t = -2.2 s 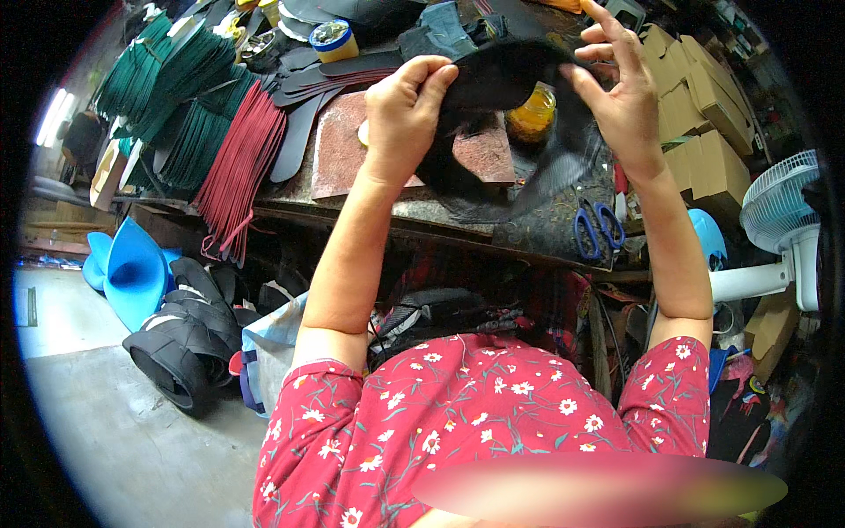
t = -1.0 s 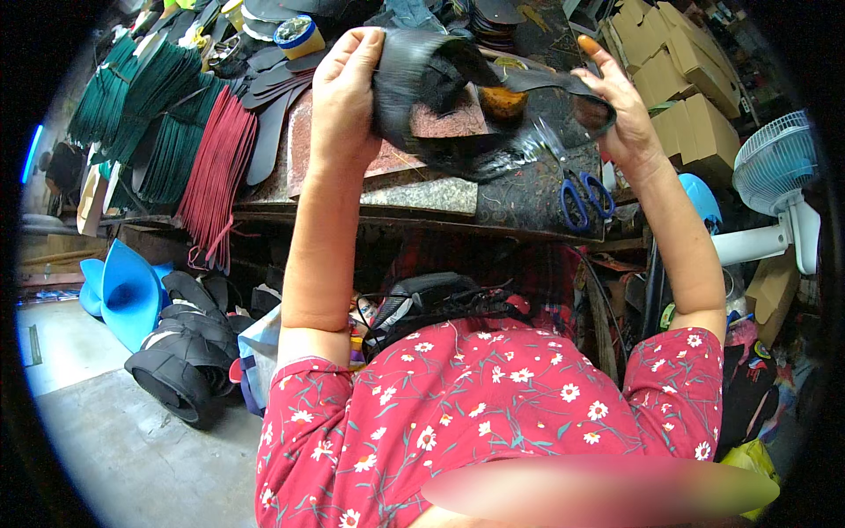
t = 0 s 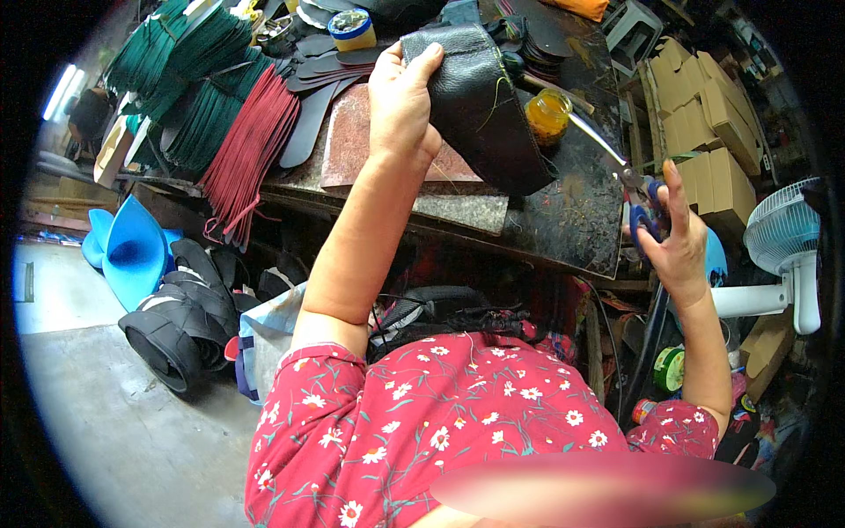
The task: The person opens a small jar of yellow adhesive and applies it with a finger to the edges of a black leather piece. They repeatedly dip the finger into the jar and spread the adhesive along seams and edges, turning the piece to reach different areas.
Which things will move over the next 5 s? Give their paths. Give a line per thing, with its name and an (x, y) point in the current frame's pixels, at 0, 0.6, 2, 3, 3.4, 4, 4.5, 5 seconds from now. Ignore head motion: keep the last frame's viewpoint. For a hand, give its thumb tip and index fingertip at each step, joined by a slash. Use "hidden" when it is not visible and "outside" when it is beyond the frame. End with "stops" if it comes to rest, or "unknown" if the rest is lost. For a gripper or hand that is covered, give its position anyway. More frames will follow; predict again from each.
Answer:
glossy black leather shoe upper: (478, 112) (483, 119) (476, 137) (493, 150) (483, 124) (493, 128) (485, 132) (487, 134)
blue-handled scissors: (629, 178) (597, 170) (581, 222) stops
left hand: (436, 45)/(430, 34) (459, 71)/(448, 55) (474, 81)/(487, 66) (499, 103)/(516, 83) (474, 50)/(486, 40) (488, 50)/(499, 41) (481, 46)/(492, 43) (490, 51)/(502, 46)
right hand: (640, 222)/(669, 160) (613, 218)/(615, 145) (577, 108)/(553, 101) (534, 69)/outside (580, 80)/(550, 44) (554, 101)/(530, 53) (542, 147)/(513, 121) (566, 141)/(539, 131)

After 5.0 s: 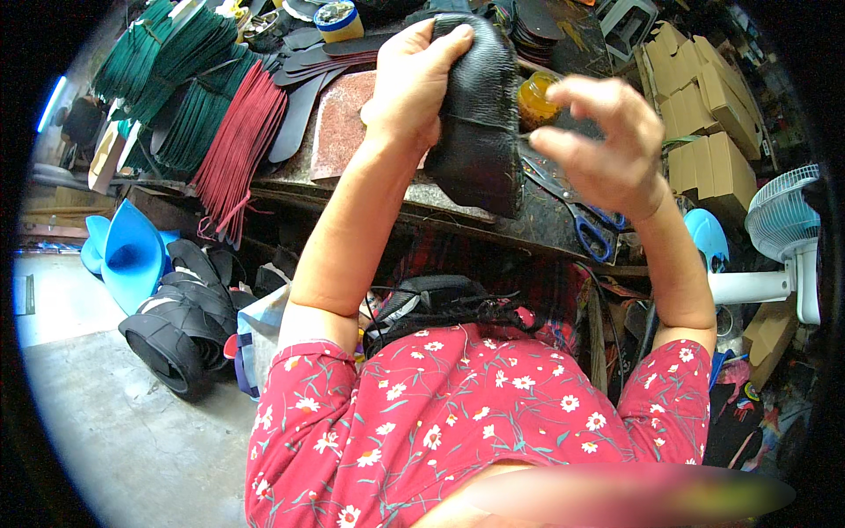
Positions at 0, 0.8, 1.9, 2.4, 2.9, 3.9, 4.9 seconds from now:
glossy black leather shoe upper: (475, 119) (460, 115) (479, 120) (478, 123) (488, 92) (483, 116) (467, 102)
left hand: (475, 34)/(488, 28) (460, 39)/(473, 38) (480, 51)/(491, 43) (475, 42)/(483, 42) (482, 64)/(483, 33) (489, 39)/(499, 33) (480, 59)/(482, 40)
right hand: (557, 122)/(527, 113) (570, 81)/(556, 74) (546, 110)/(518, 47) (562, 132)/(523, 106) (584, 87)/(562, 77) (567, 111)/(532, 40) (545, 120)/(514, 77)

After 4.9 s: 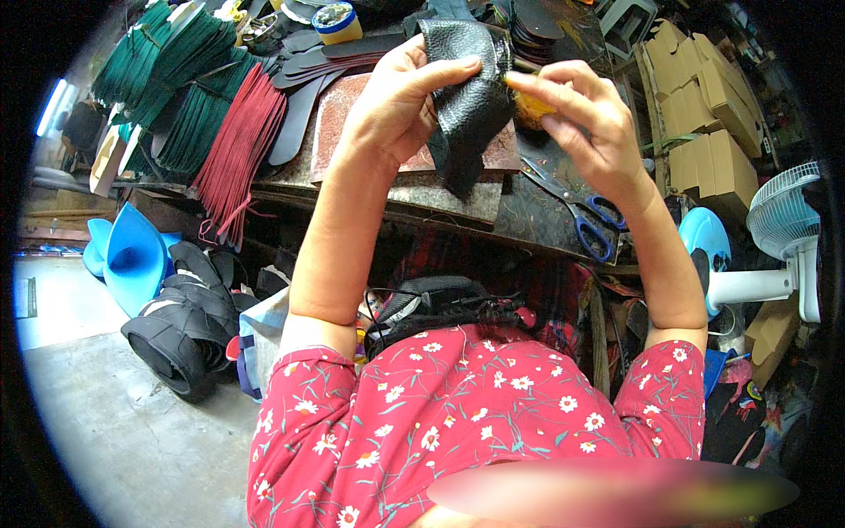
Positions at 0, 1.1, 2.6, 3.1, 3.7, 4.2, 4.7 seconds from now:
glossy black leather shoe upper: (466, 103) (337, 15) (333, 63) stops
matte black suede shoe upper: hidden (460, 72) (460, 72) (460, 72) (460, 72) (455, 67) (493, 148)
left hand: (476, 60)/(478, 41) outside unknown
right hand: (543, 120)/(511, 77) (576, 104)/(563, 55) (609, 85)/(613, 46) (572, 85)/(549, 81) (589, 76)/(569, 69) (467, 48)/outside (535, 101)/(562, 40)

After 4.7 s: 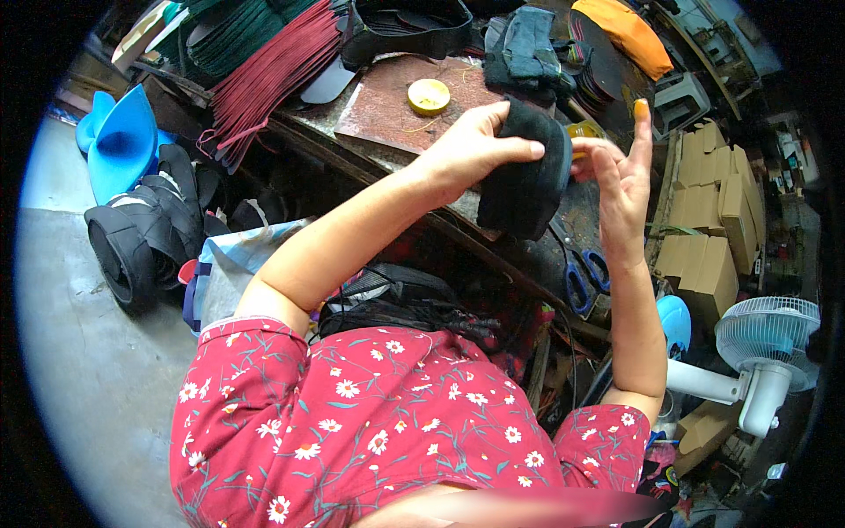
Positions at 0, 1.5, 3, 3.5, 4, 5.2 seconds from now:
matte black suede shoe upper: (527, 172) (519, 165) (518, 164) (537, 160) (537, 127) (517, 139)
left hand: (541, 147)/(548, 128) (531, 110)/(542, 120) (524, 93)/(536, 102) (555, 103)/(566, 106) (524, 87)/(545, 89) (527, 85)/(537, 89)
right hand: (588, 149)/(630, 106) (574, 205)/(550, 177) (552, 208)/(537, 166) (564, 187)/(581, 120) (615, 146)/(599, 133) (574, 186)/(548, 162)

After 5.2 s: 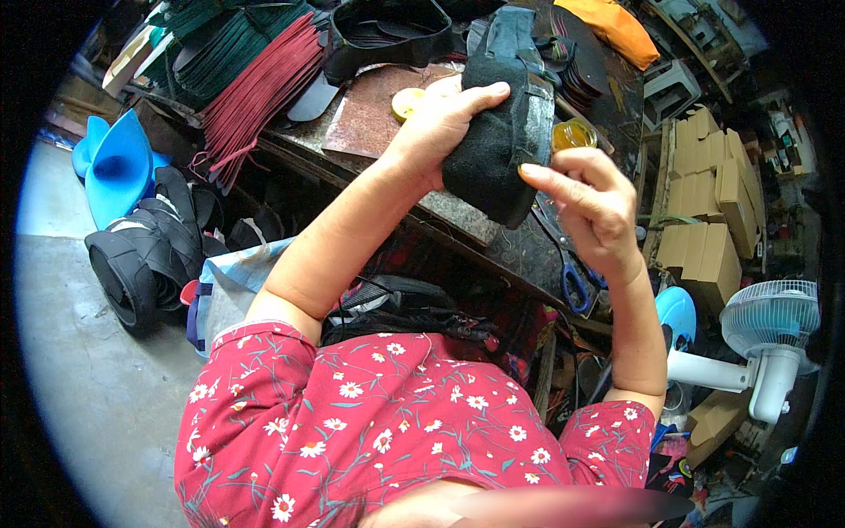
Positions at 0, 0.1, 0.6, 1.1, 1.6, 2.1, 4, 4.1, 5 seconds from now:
matte black suede shoe upper: (502, 143) (507, 143) (497, 138) (504, 147) (522, 140) (518, 144) (491, 138) (484, 136) (515, 154)
left hand: (507, 87)/(518, 91) (512, 92)/(523, 95) (505, 92)/(513, 93) (506, 95)/(514, 89) (518, 82)/(535, 87) (528, 100)/(536, 102) (506, 112)/(514, 92) (494, 99)/(506, 86) (532, 100)/(539, 98)
right hand: (562, 187)/(532, 165) (572, 170)/(547, 144) (568, 169)/(540, 135) (563, 168)/(556, 103) (558, 146)/(563, 101) (564, 184)/(576, 111) (603, 138)/(580, 128) (606, 141)/(585, 131) (573, 162)/(558, 103)

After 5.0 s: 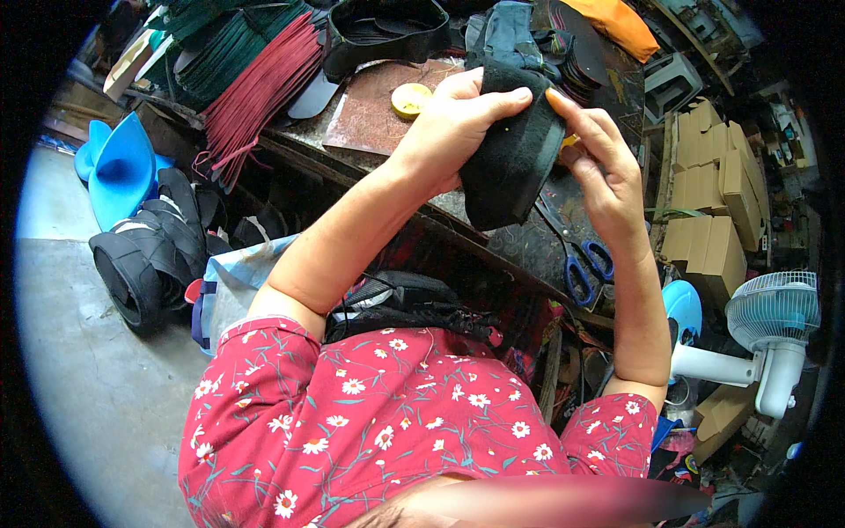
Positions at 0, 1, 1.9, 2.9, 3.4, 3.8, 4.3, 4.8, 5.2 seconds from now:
blue-handled scissors: (572, 249) (572, 249) (571, 245) (610, 202) (576, 243) stops
matte black suede shoe upper: (514, 145) (510, 149) (459, 120) (477, 146) (505, 140) (511, 125) (518, 132) (518, 130) (515, 136)
left hand: (528, 91)/(536, 89) (520, 92)/(528, 90) (453, 59)/(473, 57) (484, 95)/(499, 90) (515, 141)/(524, 96) (515, 86)/(526, 81) (527, 97)/(543, 92) stops
right hand: (572, 152)/(555, 94) (587, 154)/(563, 108) (584, 279)/(591, 224) (626, 228)/(635, 143) (604, 230)/(592, 192) (600, 133)/(580, 122) (592, 161)/(577, 120) (576, 170)/(559, 108) (568, 161)/(541, 119)

